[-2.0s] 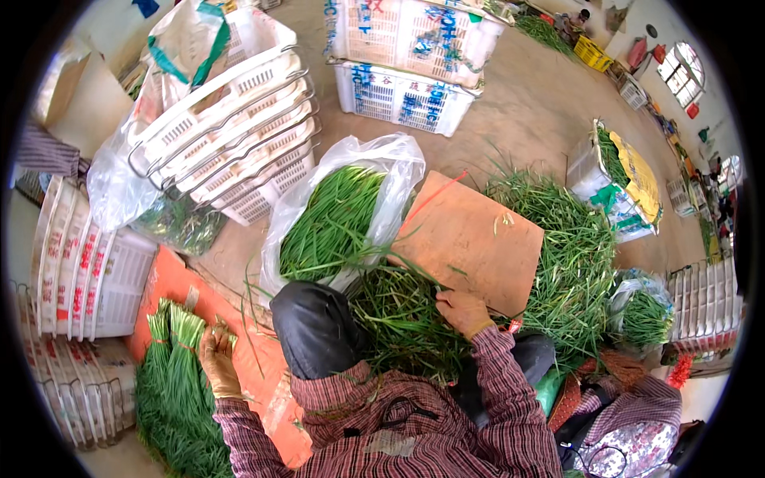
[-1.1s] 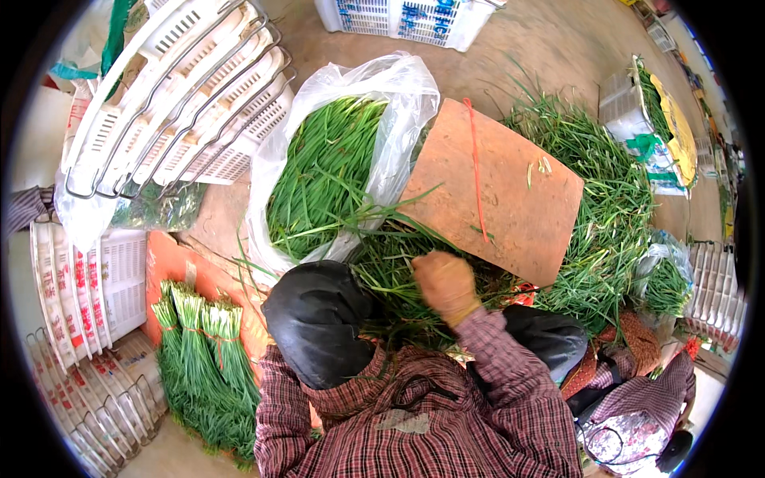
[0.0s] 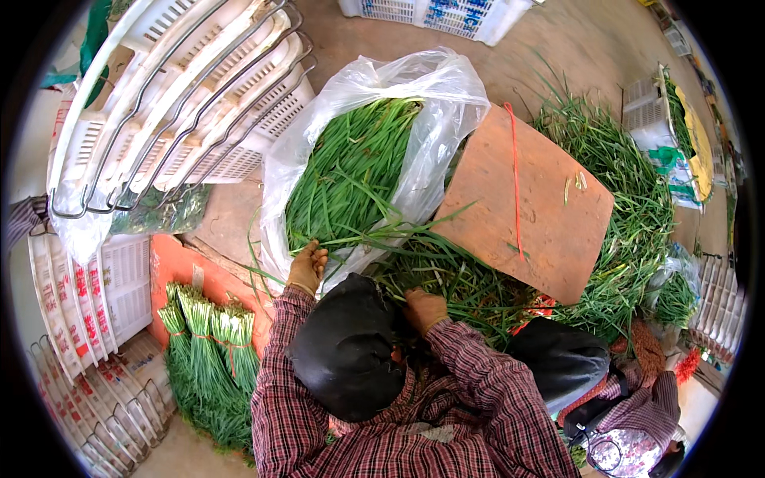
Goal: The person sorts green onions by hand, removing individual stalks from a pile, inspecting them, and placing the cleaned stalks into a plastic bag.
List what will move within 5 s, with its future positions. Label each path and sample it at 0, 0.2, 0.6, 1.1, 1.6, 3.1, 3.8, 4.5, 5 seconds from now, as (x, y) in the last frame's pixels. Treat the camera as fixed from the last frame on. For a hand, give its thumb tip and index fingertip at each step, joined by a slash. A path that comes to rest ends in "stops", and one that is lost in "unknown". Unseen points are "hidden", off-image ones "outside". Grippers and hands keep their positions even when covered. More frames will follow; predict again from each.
small bunch of green onions: (356, 238) (348, 239) (351, 239) (337, 259) (349, 394) (382, 425) (431, 451) (539, 403) (527, 429)
left hand: (311, 240)/(317, 245) (303, 235)/(317, 247) (308, 235)/(313, 238) (293, 249)/(291, 243) (301, 302)/(301, 277) (222, 309)/(251, 267) (288, 325)/(301, 275) (540, 386)/(552, 360) (595, 419)/(607, 358)
right hand: (407, 307)/(410, 296) (407, 303)/(413, 298) (426, 305)/(425, 299) (445, 300)/(444, 288) (526, 314)/(513, 297) (534, 418)/(521, 405) (637, 404)/(615, 389) (563, 358)/(546, 341) (617, 421)/(583, 395)

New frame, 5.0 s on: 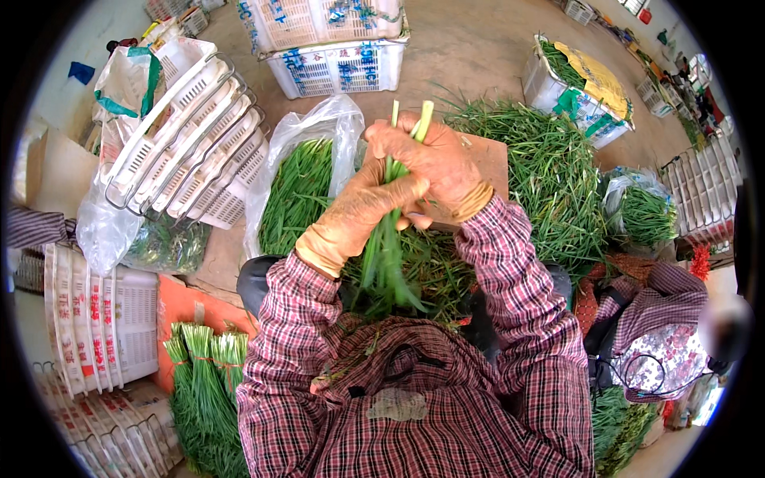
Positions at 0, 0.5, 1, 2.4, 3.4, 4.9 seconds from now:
small bunch of green onions: (390, 221) (301, 229) (289, 258) (257, 244) (259, 274) (361, 287)
left hand: (425, 178)/(424, 158) (200, 176)/(208, 164) (189, 196)/(200, 178) (163, 221)/(167, 214) (143, 234)/(159, 212) (353, 241)/(366, 235)
right hand: (384, 132)/(368, 146) (458, 170)/(419, 190) (443, 206)/(410, 231) (368, 311)/(360, 295) (429, 281)/(418, 271) (439, 232)/(442, 215)

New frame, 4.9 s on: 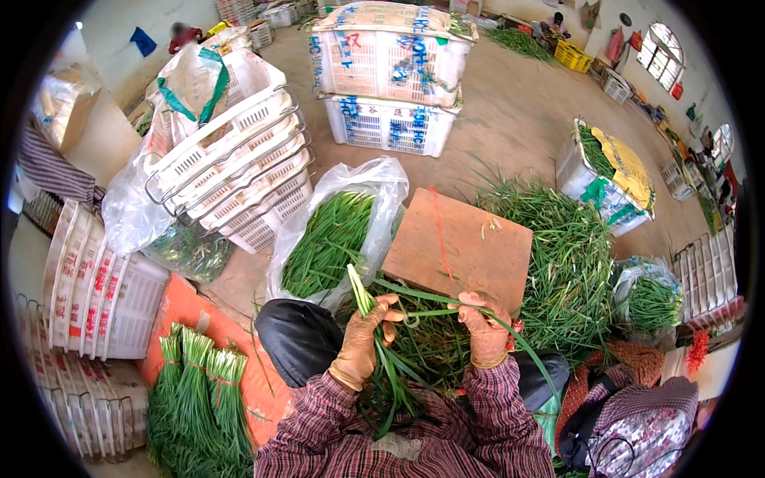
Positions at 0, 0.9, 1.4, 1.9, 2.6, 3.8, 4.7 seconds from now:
small bunch of green onions: (380, 347) (396, 337) (391, 345) (389, 338) (373, 338) (365, 322) (281, 341)
left hand: (382, 305)/(393, 301) (402, 300)/(412, 291) (394, 298)/(410, 296) (383, 288)/(397, 285) (390, 307)/(397, 301) (384, 301)/(387, 287) (204, 293)/(217, 294)
right hand: (462, 313)/(467, 299) (407, 285)/(403, 282) (462, 299)/(447, 273) (399, 349)/(383, 332) (419, 272)/(425, 268) (458, 337)/(460, 334) (429, 360)/(424, 357)

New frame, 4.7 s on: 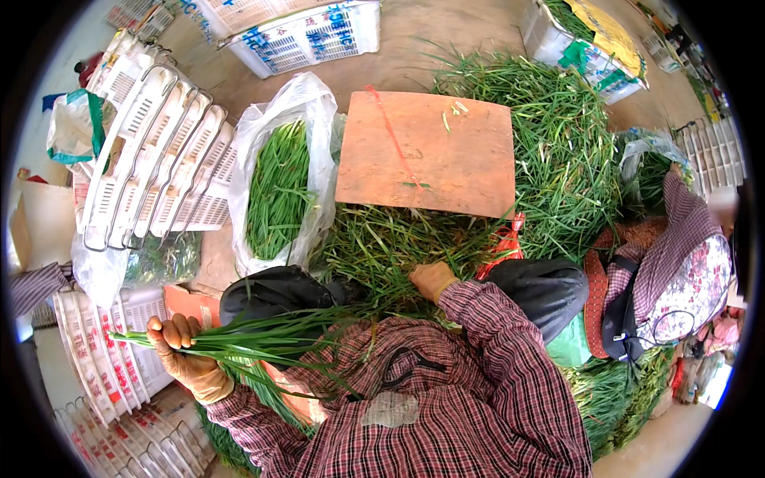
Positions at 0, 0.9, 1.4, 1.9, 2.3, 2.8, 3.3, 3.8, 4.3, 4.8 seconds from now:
small bunch of green onions: (239, 342) (322, 317) (307, 311) (236, 338) (240, 337) (261, 338) (275, 342) (283, 334) (340, 303) (347, 321)
single green onion stalk: hidden (406, 245) (361, 289) hidden hidden hidden hidden hidden hidden hidden
single green onion stalk: hidden hidden hidden hidden hidden (383, 222) (382, 216) (421, 221) (344, 286) hidden
left hand: (150, 334)/(160, 329) (300, 286)/(316, 273) (245, 283)/(260, 270) (151, 346)/(149, 334) (158, 345)/(157, 329) (192, 312)/(199, 298) (212, 307)/(222, 291) (229, 302)/(242, 288) (306, 266)/(320, 250) (337, 278)/(350, 269)
right hand: (426, 282)/(420, 279) (420, 255)/(416, 244) (423, 283)/(416, 274) (410, 292)/(407, 287) (408, 271)/(407, 265) (400, 252)/(403, 253) (401, 245)/(404, 249) (421, 224)/(416, 220) (400, 329)/(395, 323) (376, 273)/(366, 264)

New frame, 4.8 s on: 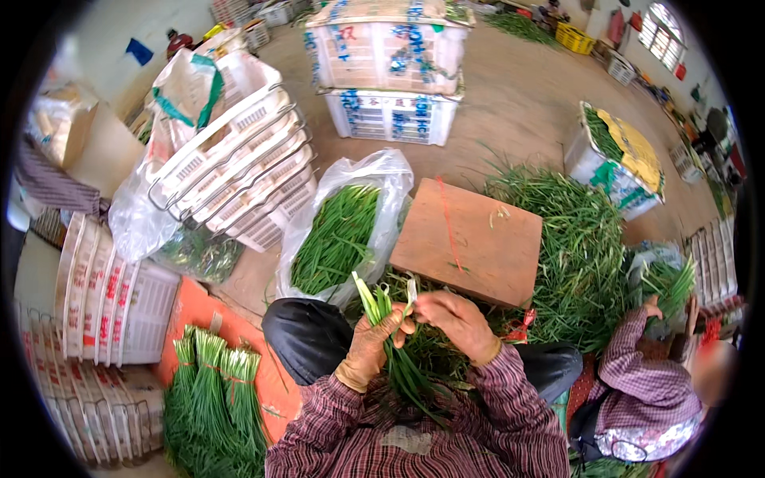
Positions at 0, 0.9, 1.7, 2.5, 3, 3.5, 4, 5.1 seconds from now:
small bunch of green onions: (392, 349) (400, 347) (404, 341) (388, 349) (379, 348) (358, 352) (392, 340) (398, 347)
single green onion stalk: hidden hidden hidden hidden (455, 302) (490, 277) (402, 320) hidden
left hand: (396, 312)/(405, 309) (383, 308)/(390, 308) (390, 301)/(397, 296) (356, 308)/(365, 304) (353, 305)/(363, 304) (319, 303)/(331, 301) (388, 296)/(394, 287) (413, 318)/(415, 312)
right hand: (429, 314)/(419, 308) (451, 301)/(453, 306) (525, 271)/(522, 269) (466, 320)/(466, 322) (457, 316)/(456, 318) (515, 240)/(507, 238) (408, 337)/(407, 340) (428, 317)/(429, 306)

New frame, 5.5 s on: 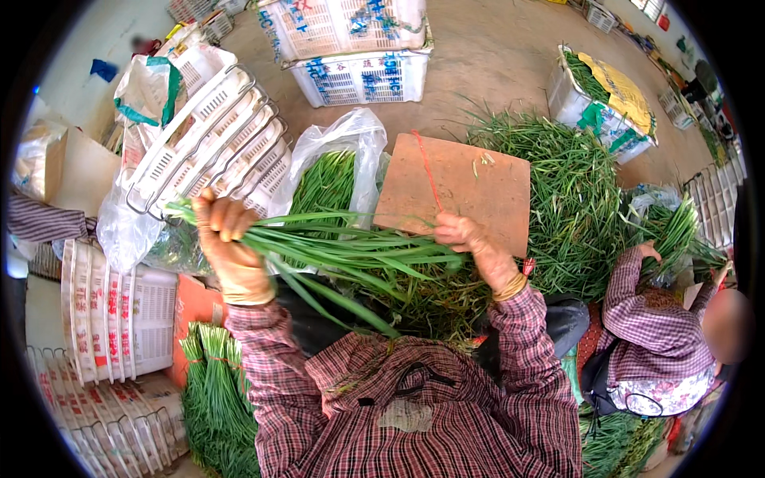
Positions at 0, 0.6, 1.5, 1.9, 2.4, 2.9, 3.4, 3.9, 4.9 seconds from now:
small bunch of green onions: (311, 245) (344, 254) (480, 179) (488, 163) (465, 181) (425, 159) stops
clear plastic bag of green onions: (330, 182) (330, 182) (330, 182) (330, 182) (330, 182) (341, 193) (328, 167) (332, 161) (319, 166)
thick bunch of green onions: hidden hidden hidden hidden hidden (335, 195) (335, 198) (325, 188) (309, 205)
left hand: (193, 203)/(208, 196) (278, 209)/(300, 209) (449, 232)/(440, 213) (427, 239)/(426, 224) (325, 223)/(318, 217) (326, 187)/(315, 179) (322, 186)/(313, 180) (321, 194)/(313, 182) (316, 218)/(298, 198)
right hand: (467, 220)/(441, 219) (402, 291)/(411, 212) (477, 179)/(477, 178) (496, 177)/(498, 167) (482, 203)/(488, 182) (409, 197)/(394, 175) (354, 168)/(342, 152) (347, 107)/(350, 112) (310, 215)/(303, 167)

